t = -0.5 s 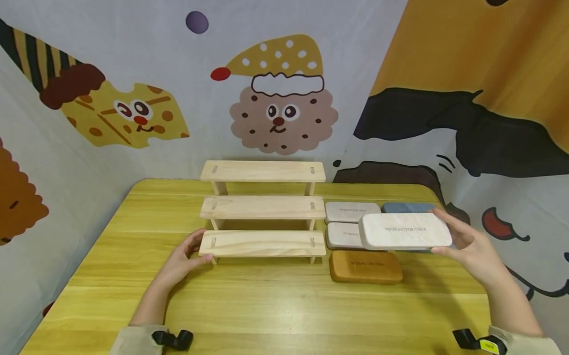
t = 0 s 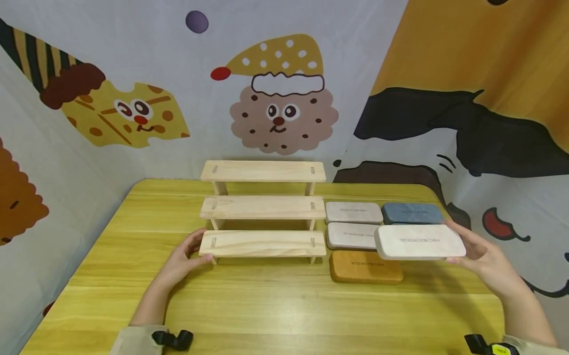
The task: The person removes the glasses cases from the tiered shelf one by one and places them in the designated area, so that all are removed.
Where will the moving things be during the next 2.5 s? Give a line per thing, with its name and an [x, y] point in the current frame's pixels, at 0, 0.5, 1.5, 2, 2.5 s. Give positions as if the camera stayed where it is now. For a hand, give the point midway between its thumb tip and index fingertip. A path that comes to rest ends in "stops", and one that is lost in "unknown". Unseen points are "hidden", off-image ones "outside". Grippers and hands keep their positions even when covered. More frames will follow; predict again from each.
white glasses case: [420, 242] [436, 248] [445, 265] [441, 267] [440, 267]
right hand: [449, 240] [465, 245] [473, 262] [467, 265] [463, 266]

